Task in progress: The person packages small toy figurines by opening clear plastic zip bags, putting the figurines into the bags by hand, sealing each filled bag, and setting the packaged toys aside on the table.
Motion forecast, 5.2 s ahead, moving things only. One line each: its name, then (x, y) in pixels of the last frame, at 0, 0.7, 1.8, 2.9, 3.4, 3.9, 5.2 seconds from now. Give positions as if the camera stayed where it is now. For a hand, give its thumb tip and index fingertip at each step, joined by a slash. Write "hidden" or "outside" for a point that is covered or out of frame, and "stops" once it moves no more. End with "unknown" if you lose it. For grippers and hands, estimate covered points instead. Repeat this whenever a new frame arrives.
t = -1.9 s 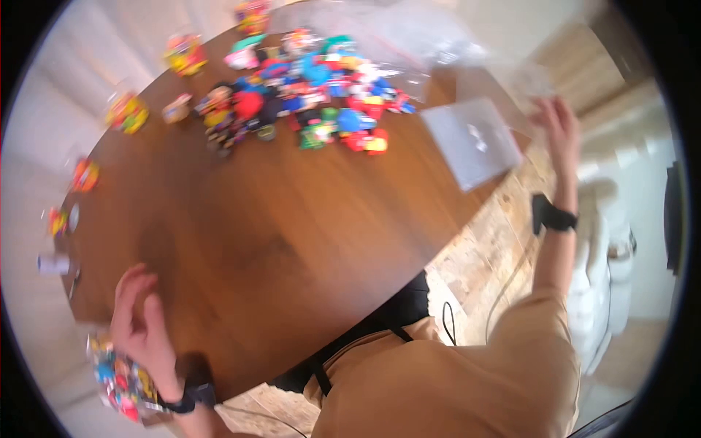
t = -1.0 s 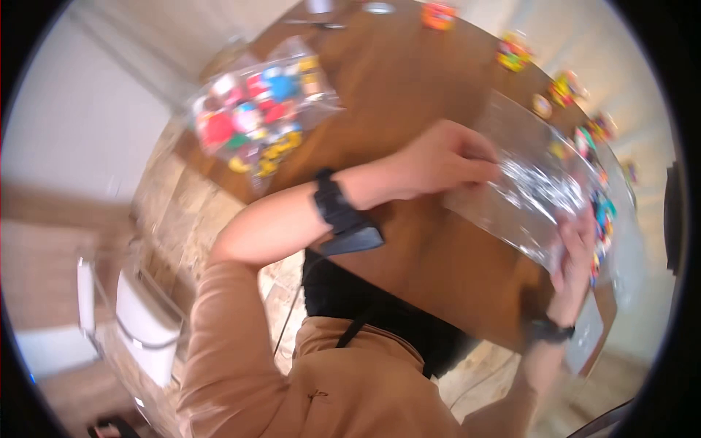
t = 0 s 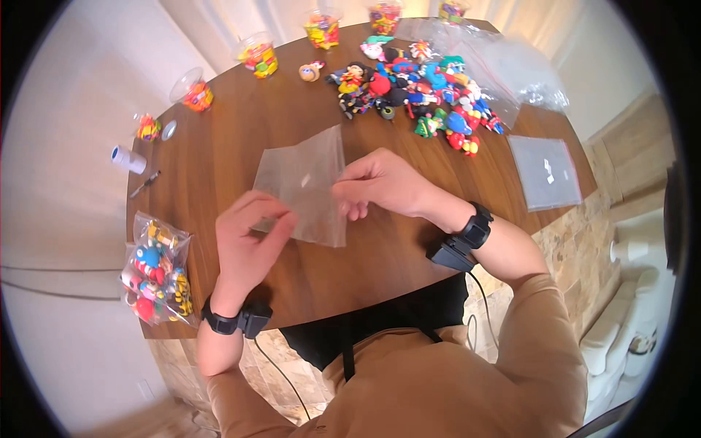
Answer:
clear plastic zip bag: (302, 186) (305, 174) (275, 165) (265, 171) (272, 172) (265, 167) (262, 172)
black-haired figurine in blue suit: hidden hidden (406, 101) (340, 159) (328, 160) (281, 159) (259, 167)
red and blue Spider-Man figurine: (380, 85) (380, 85) (380, 85) (380, 85) (380, 85) (380, 85) (315, 166)
left hand: (286, 219)/(283, 210) (317, 198)/(319, 199) (292, 184)/(298, 187) (314, 170)/(314, 166) (317, 172)/(319, 164) (306, 167)/(308, 159) (300, 164)/(301, 158)
right hand: (336, 187)/(336, 198) (340, 190)/(347, 198) (407, 110)/(406, 89) (349, 163)/(347, 157) (332, 152)/(332, 155) (312, 155)/(303, 156) (313, 170)/(304, 156)

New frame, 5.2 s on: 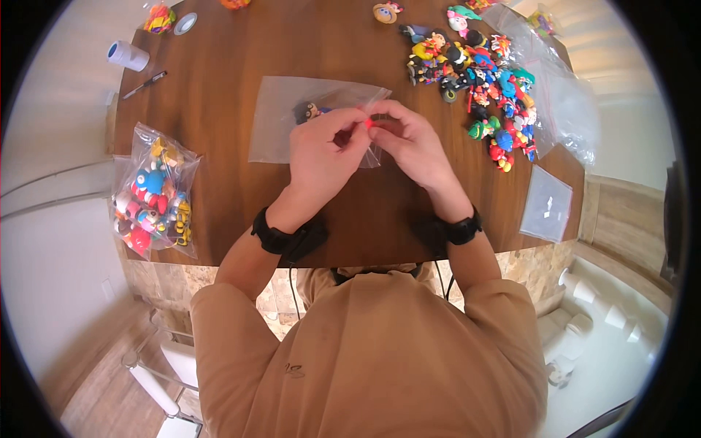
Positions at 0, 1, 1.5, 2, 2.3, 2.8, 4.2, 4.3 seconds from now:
clear plastic zip bag: (315, 118) (304, 120) (301, 116) (293, 114) (294, 119) (293, 119) (288, 110) (239, 106)
black-haired figurine in blue suit: (314, 112) (301, 115) (302, 117) (291, 116) (287, 116) (280, 118) hidden hidden
red and blue Spider-Man figurine: (368, 124) (337, 120) (319, 119) (294, 132) (289, 134) hidden (281, 145) (282, 143)
dark figurine with purple details: (424, 72) (424, 85) (348, 109) (329, 112) (329, 110) hidden (310, 104) (256, 114)
red and orange figurine: (434, 45) (434, 45) (434, 45) (434, 45) (434, 45) (441, 37) (284, 99) (257, 80)
left hand: (362, 127)/(365, 120) (359, 130)/(362, 122) (367, 139)/(372, 132) (362, 130)/(365, 123) (359, 129)/(360, 123) (347, 119)/(349, 116) (245, 89)/(251, 79) (176, 92)/(183, 79)
right hand: (370, 132)/(363, 113) (427, 102)/(431, 79) (363, 134)/(361, 117) (365, 131)/(340, 111) (401, 99)/(386, 83) (434, 52)/(433, 37) (325, 90)/(325, 75) (284, 79)/(275, 57)

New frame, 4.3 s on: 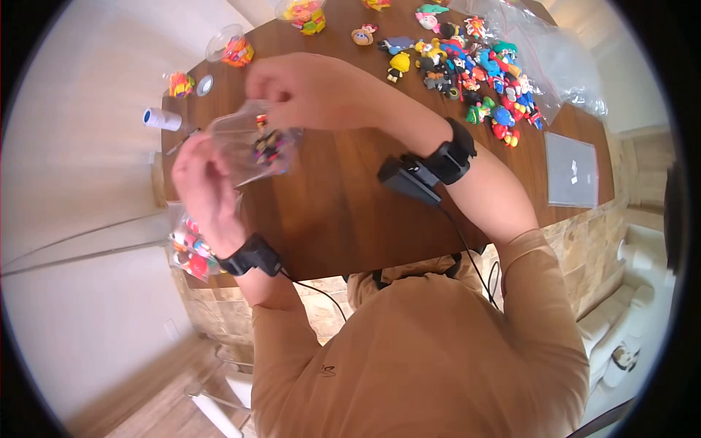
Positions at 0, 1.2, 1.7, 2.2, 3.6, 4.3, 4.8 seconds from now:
clear plastic zip bag: (254, 145) (330, 130) (330, 133) (334, 137) (330, 136) (328, 135) (334, 137)
red and blue Spider-Man figurine: (298, 167) (308, 154) (305, 156) (308, 155) (304, 156) stops
red and orange figurine: (263, 124) (325, 113) (327, 118) (331, 118) (330, 122) (333, 127) (333, 131)
yellow-haired figurine in black: (399, 66) (401, 99) (410, 79) (419, 61) stops
gray and black figurine: (435, 79) (435, 79) (435, 79) (435, 79) (434, 87) (360, 122) (358, 127)
left hand: (207, 143)/(210, 133) (369, 128)/(371, 124) (372, 138)/(374, 133) (378, 134)/(380, 131) (375, 139)/(379, 134) (375, 144)/(375, 137) (382, 155)/(381, 152)
right hand: (275, 119)/(268, 104) (410, 87)/(400, 89) (420, 90)/(407, 76) (457, 70)/(453, 43) (442, 104)/(431, 84) (372, 135)/(367, 133) (433, 67)/(417, 49)

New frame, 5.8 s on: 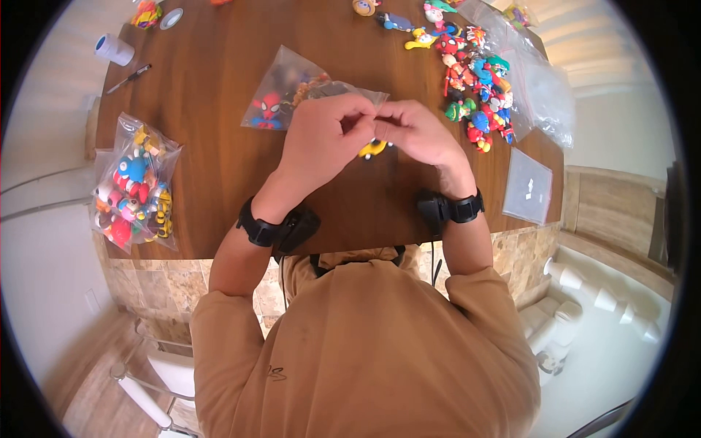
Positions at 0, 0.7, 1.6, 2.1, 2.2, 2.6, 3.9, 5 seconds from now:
clear plastic zip bag: (307, 96) (313, 94) (377, 90) (413, 157) (419, 158) (406, 137) (373, 110) (381, 110)
red and blue Spider-Man figurine: (267, 111) (271, 111) (355, 135) (384, 193) hidden hidden hidden hidden
yellow-haired figurine in black: (375, 146) hidden (373, 82) (421, 154) (425, 165) (418, 145) (378, 120) (388, 106)
left hand: (365, 119)/(367, 119) (369, 129)/(371, 123) (309, 112)/(306, 103) (362, 138)/(362, 130) (366, 136)/(371, 125) (399, 156)/(397, 93) (376, 145)/(380, 88) (384, 144)/(380, 98)
right hand: (367, 136)/(359, 136) (417, 102)/(415, 77) (442, 48)/(422, 35) (472, 113)/(458, 106) (476, 122)/(461, 113) (469, 119)/(449, 105) (379, 162)/(374, 113) (389, 135)/(391, 96)

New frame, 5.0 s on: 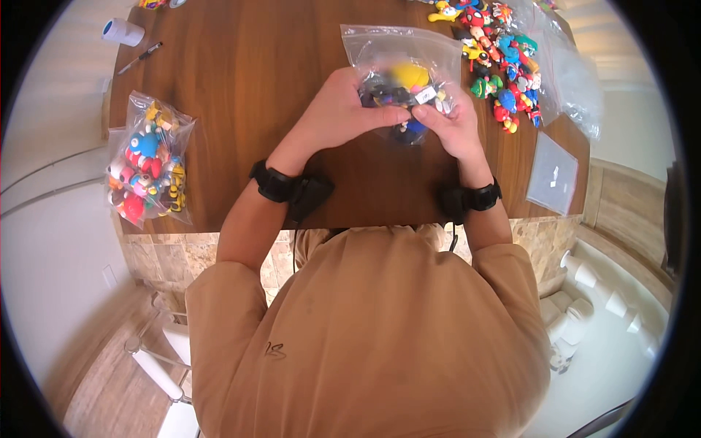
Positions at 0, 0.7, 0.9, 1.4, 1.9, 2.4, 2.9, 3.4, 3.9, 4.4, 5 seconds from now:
clear plastic zip bag: (403, 81) (417, 89) (423, 93) (411, 126) (430, 138) (430, 132) (427, 139) (421, 151) (430, 167) (420, 160) (420, 143)
yellow-haired figurine in black: (410, 77) (417, 87) (421, 91) (406, 128) (415, 150) (409, 142) (412, 137) (411, 164) (420, 180) (408, 174) (420, 157)
left hand: (406, 116)/(402, 68) (398, 132)/(407, 65) (397, 135)/(404, 68) (362, 117)/(370, 106) (374, 134)/(401, 130) (373, 128)/(388, 121) (352, 187)/(372, 175) (323, 177)/(326, 172) (320, 186)/(324, 183) (326, 174)/(325, 166) (410, 185)/(430, 131)
right hand: (411, 108)/(414, 67) (463, 85)/(435, 66) (471, 86)/(445, 70) (456, 127)/(444, 110) (480, 142)/(470, 135) (480, 139)/(483, 131) (487, 160)/(505, 155) (504, 171)/(508, 161) (519, 182)/(517, 170) (509, 168)/(507, 159) (498, 161)/(501, 155)

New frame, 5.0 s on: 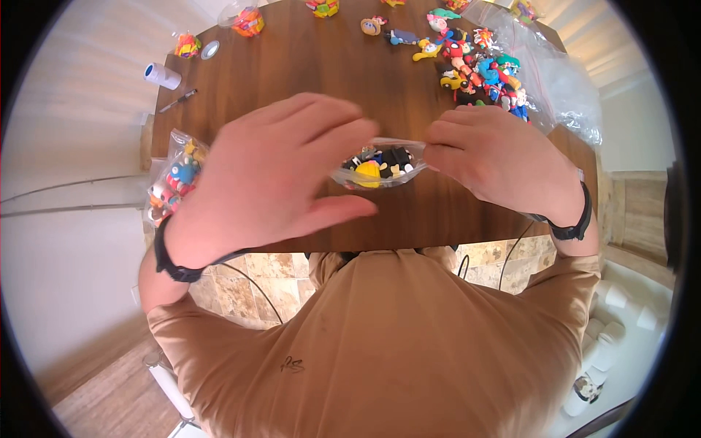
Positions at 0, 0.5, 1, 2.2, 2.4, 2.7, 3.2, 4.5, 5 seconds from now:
clear plastic zip bag: (379, 163) (411, 173) (416, 168) (416, 167) (415, 168) (417, 171) hidden (437, 173) (431, 176)
left hand: (357, 190)/(354, 147) (403, 164)/(393, 158) (401, 159)/(397, 152) (420, 164)/(424, 161) (419, 165)/(424, 162) (420, 170)/(426, 165) (419, 173)/(422, 171) (416, 172)/(424, 168) (404, 179)/(414, 172)

